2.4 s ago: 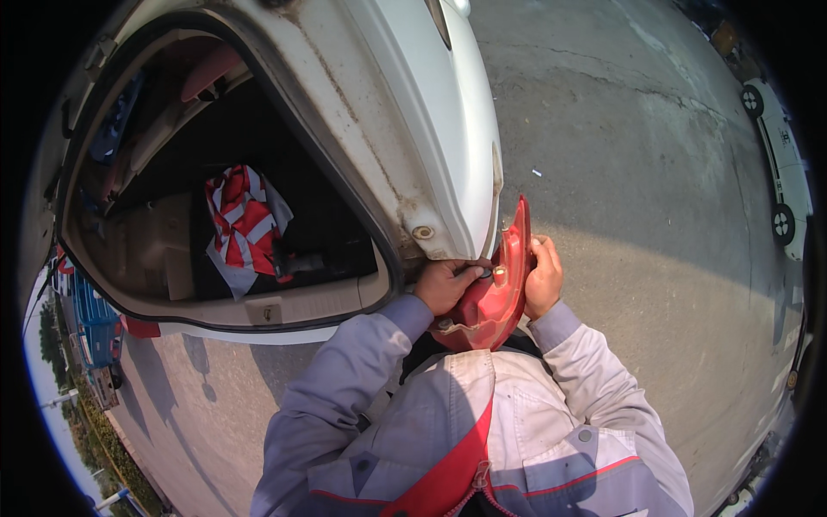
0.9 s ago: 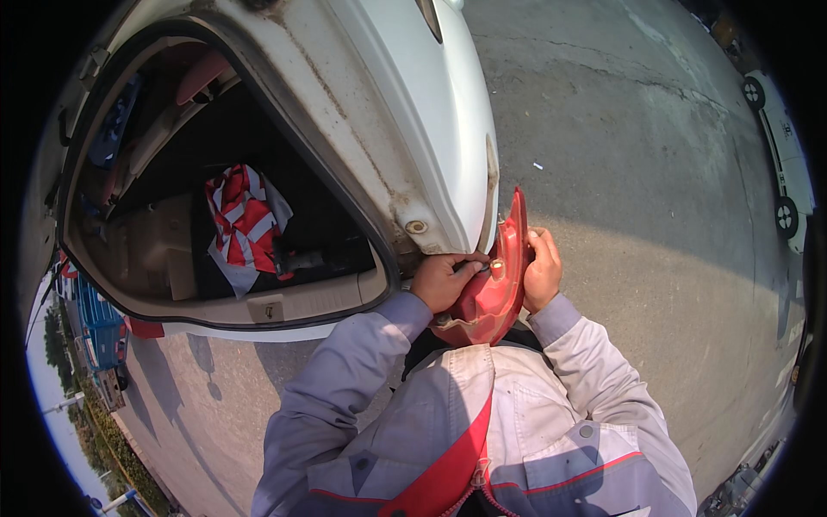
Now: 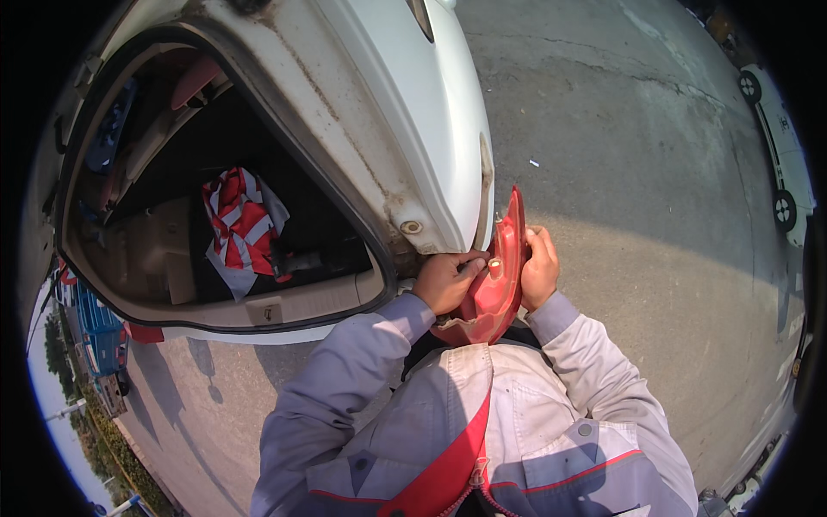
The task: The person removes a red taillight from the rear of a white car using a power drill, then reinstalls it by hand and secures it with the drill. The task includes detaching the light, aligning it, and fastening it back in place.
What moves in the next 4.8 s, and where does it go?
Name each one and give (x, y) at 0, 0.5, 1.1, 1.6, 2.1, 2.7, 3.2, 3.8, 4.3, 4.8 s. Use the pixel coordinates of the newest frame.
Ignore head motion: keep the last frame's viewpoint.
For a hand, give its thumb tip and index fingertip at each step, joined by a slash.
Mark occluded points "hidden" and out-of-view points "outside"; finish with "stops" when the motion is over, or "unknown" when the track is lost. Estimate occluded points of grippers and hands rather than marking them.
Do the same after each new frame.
red taillight: (495, 286) (494, 286) (492, 287) (489, 283) (486, 282) (488, 281) (491, 283) (478, 278) (460, 268) (456, 257)
left hand: (482, 264)/(485, 258) (479, 267)/(483, 259) (477, 262)/(482, 257) (479, 261)/(477, 256) (473, 263)/(457, 263) (474, 260)/(463, 261) (476, 259)/(470, 260) (383, 311)/(400, 318) (402, 297)/(429, 301) (408, 299)/(431, 294)
right hand: (531, 231)/(516, 229) (529, 231)/(516, 229) (528, 230)/(515, 226) (521, 234)/(510, 230) (512, 234)/(502, 230) (517, 234)/(506, 229) (524, 231)/(513, 226) (518, 213)/(507, 215) (507, 197)/(498, 199) (499, 202)/(490, 204)

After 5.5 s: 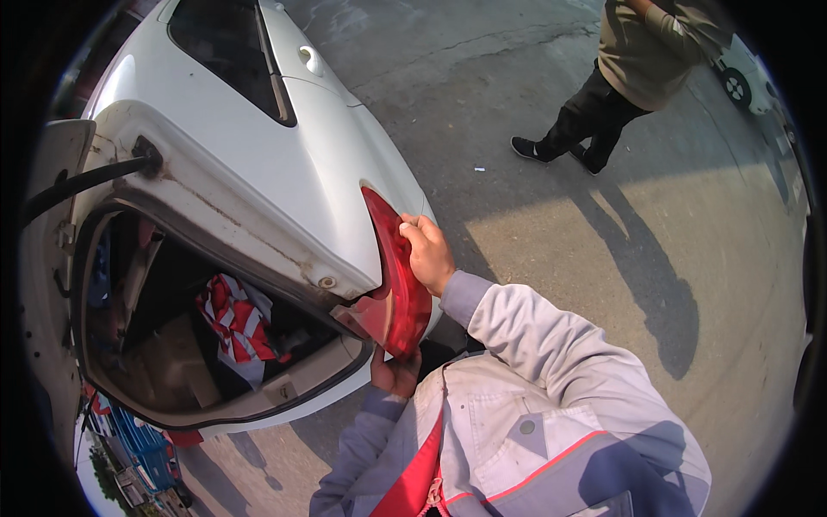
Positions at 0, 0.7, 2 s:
red taillight: (398, 287) (397, 281) (415, 296)
right hand: (404, 226)/(397, 228) (410, 234)/(404, 239) (421, 227)/(414, 227)

